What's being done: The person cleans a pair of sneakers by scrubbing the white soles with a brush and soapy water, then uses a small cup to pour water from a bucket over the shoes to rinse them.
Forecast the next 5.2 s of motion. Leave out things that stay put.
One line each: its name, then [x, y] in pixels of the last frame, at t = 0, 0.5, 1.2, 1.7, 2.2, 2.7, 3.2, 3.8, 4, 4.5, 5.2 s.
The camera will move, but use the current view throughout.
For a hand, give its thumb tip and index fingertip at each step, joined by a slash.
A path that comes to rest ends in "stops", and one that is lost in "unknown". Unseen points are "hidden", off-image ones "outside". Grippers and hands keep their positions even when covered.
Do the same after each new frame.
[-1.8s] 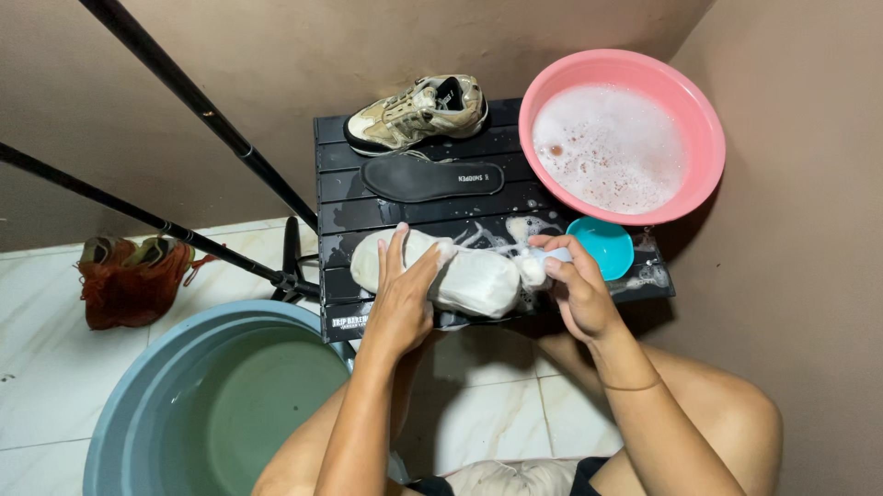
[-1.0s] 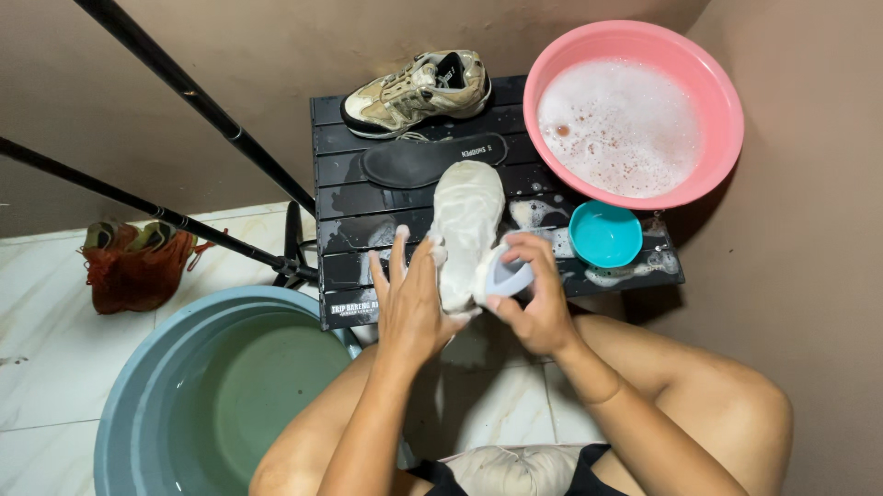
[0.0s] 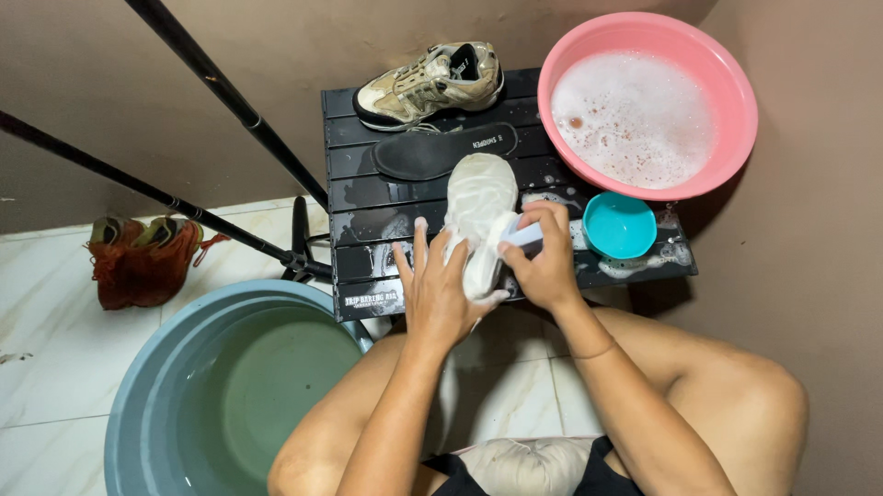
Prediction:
pale blue scrub brush: [520, 236] [518, 235] [494, 265] [495, 236] [481, 216] [481, 208] [525, 223] [532, 252] [525, 233] [477, 256] [513, 152]
left hand: [496, 296]/[472, 244] [499, 299]/[473, 234] [518, 289]/[471, 244] [523, 295]/[463, 234] [526, 296]/[450, 228] [528, 294]/[439, 228] [523, 287]/[479, 244] [495, 305]/[456, 233] [461, 324]/[453, 244] [444, 313]/[431, 243] [433, 309]/[427, 240]
right hand: [505, 247]/[526, 232] [503, 256]/[517, 231] [482, 298]/[488, 266] [474, 259]/[489, 230] [461, 239]/[472, 206] [466, 228]/[480, 199] [498, 237]/[525, 212] [506, 252]/[528, 236] [496, 243]/[527, 223] [450, 281]/[465, 237] [492, 154]/[518, 144]

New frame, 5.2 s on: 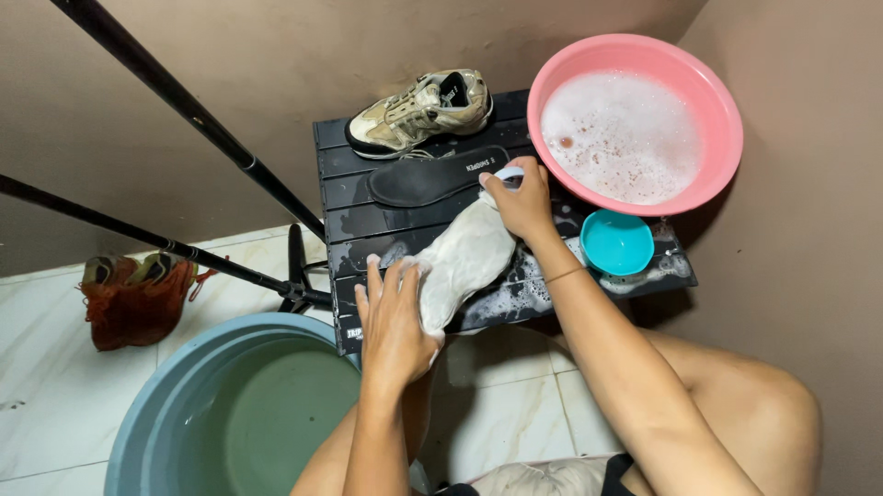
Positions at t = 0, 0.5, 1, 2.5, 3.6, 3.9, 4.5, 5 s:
soapy white-soled sneaker: [465, 256] [463, 262] [455, 266] [461, 286] [463, 296] [458, 298] [461, 291] [462, 291]
pale blue scrub brush: [505, 176] [504, 181] [485, 255] [516, 274] [509, 251] [491, 263] [505, 294] [510, 307]
left hand: [434, 340]/[425, 271] [435, 337]/[425, 271] [437, 340]/[425, 272] [422, 364]/[425, 286] [426, 361]/[417, 283] [431, 360]/[416, 282] [430, 359]/[405, 284] [432, 354]/[406, 282]
right hand: [485, 180]/[509, 168] [481, 193]/[507, 174] [463, 287]/[481, 249] [489, 288]/[513, 261] [487, 259]/[508, 234] [470, 280]/[486, 242] [483, 316]/[505, 285] [486, 334]/[507, 298]

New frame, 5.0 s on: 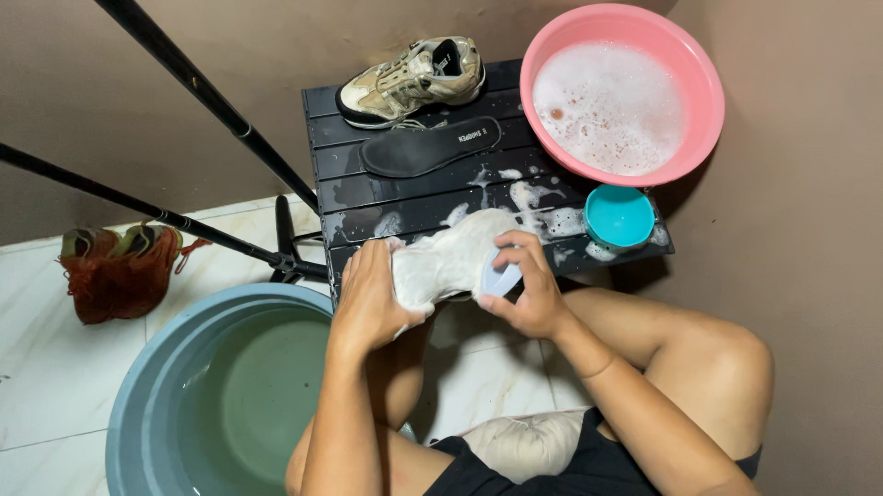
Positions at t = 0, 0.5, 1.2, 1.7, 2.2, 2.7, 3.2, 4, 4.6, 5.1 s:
soapy white-soled sneaker: [454, 259] [454, 259] [453, 261] [447, 264] [454, 257] [457, 257] [458, 256] [452, 256] [468, 247] [458, 257]
pale blue scrub brush: [499, 274] [514, 257] [503, 210] [464, 238] [511, 224] [533, 235] [527, 231] [466, 262] [459, 268] [493, 229]
left hand: [426, 319]/[400, 250] [426, 320]/[399, 251] [426, 318]/[401, 250] [426, 318]/[401, 251] [430, 317]/[401, 250] [430, 320]/[402, 251] [428, 318]/[400, 249] [436, 315]/[410, 250] [439, 313]/[424, 243] [431, 320]/[414, 249]
right hand: [477, 299]/[497, 266] [490, 263]/[515, 244] [483, 215]/[506, 199] [439, 262]/[459, 229] [489, 229]/[514, 215] [511, 241]/[538, 227] [503, 236]/[531, 224] [441, 286]/[459, 250] [434, 296]/[447, 253] [470, 241]/[497, 216]

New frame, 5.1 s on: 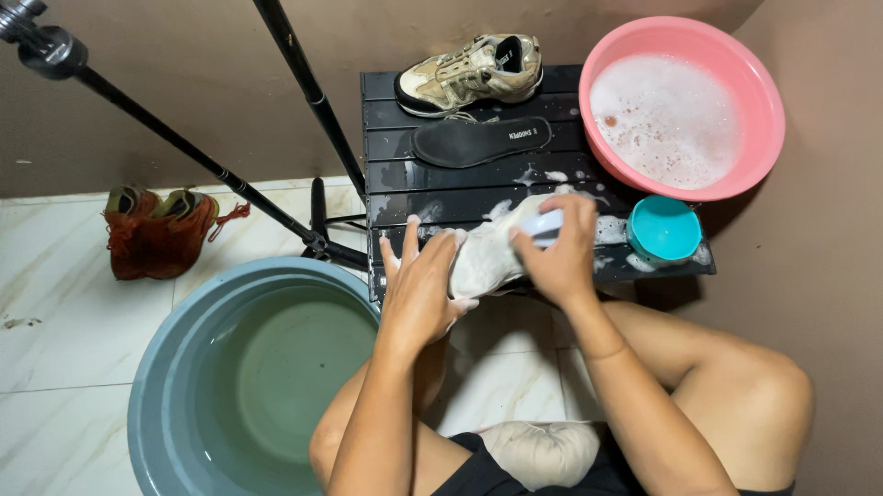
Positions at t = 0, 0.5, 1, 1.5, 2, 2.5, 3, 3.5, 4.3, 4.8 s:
soapy white-soled sneaker: [502, 249] [498, 243] [485, 234] [502, 212] [524, 208] [507, 204] stops
pale blue scrub brush: [539, 226] [510, 209] [579, 208] stops
small turquoise cup: [664, 229] [664, 229] [664, 229] [665, 227] [664, 227] [579, 267] [482, 300] [502, 284] [579, 174] [591, 192]
left hand: [470, 309]/[461, 236] [464, 304]/[441, 226] [442, 286]/[425, 219] [472, 264]/[446, 203] [508, 278]/[500, 221] [565, 308]/[532, 230] [480, 362]/[475, 253] [516, 340]/[478, 292] [552, 212]/[546, 216] [555, 246]/[547, 168]
right hand: [514, 235]/[545, 213] [485, 225]/[506, 197] [561, 218]/[576, 198] [634, 250]/[662, 235] [623, 246]/[674, 227] [555, 302]/[605, 241] [490, 346]/[488, 289] [524, 334]/[541, 241] [566, 182]/[610, 122] [627, 174]/[636, 159]

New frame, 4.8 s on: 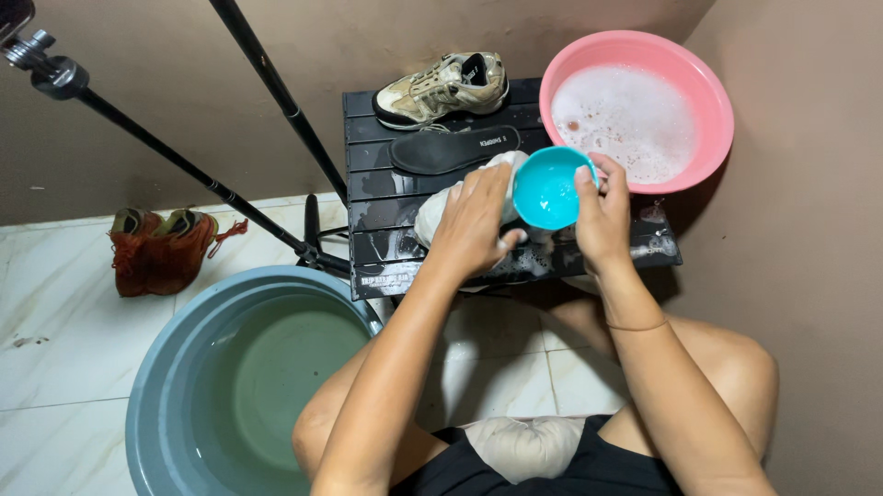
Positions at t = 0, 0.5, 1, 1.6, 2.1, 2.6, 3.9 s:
small turquoise cup: [555, 189] [515, 221] [483, 200] [284, 351] [326, 379] [291, 322] [517, 188]
left hand: [520, 238]/[508, 166] [525, 270]/[503, 181] [498, 247]/[477, 159] [292, 373]/[267, 328] [318, 383]/[306, 363] [323, 342]/[260, 300] [471, 202]/[470, 191]
right hand: [583, 169]/[594, 156] [553, 210]/[540, 189] [580, 248]/[585, 228] [557, 298]/[558, 283] [548, 320]/[548, 298] [526, 305]/[525, 288] [501, 225]/[532, 151]

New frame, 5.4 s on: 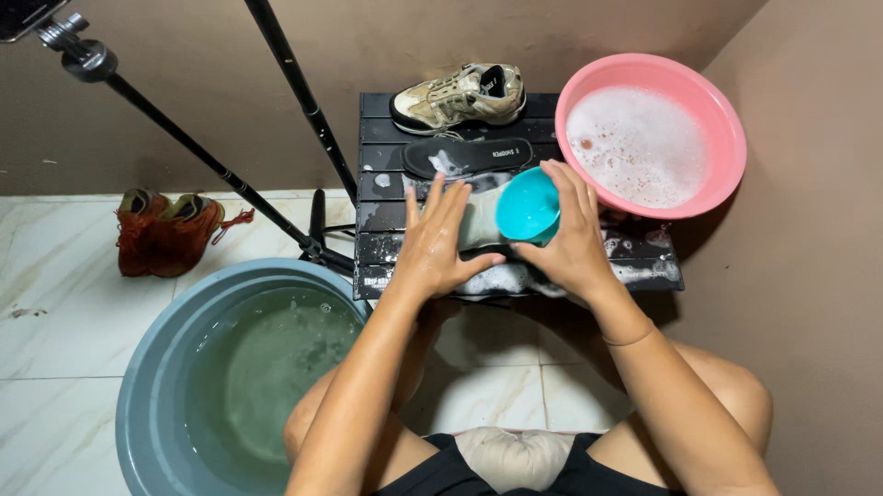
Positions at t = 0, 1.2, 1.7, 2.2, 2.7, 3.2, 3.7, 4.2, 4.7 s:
small turquoise cup: [528, 207] hidden [289, 338] [402, 286] [567, 235] [628, 200] [590, 230] [538, 215] [510, 223]
left hand: [506, 262]/[468, 191] [261, 394]/[240, 358] [310, 356]/[268, 320] [417, 330]/[384, 242] [506, 245]/[515, 208] [495, 239]/[500, 195] [464, 275]/[450, 198] [474, 249]/[447, 193] [516, 264]/[478, 173]
right hand: [520, 244]/[543, 161] [409, 324]/[405, 288] [410, 329]/[404, 302] [421, 344]/[446, 256] [546, 276]/[588, 197] [599, 226]/[661, 162] [564, 265]/[616, 193] [515, 243]/[566, 180] [513, 261]/[537, 191]

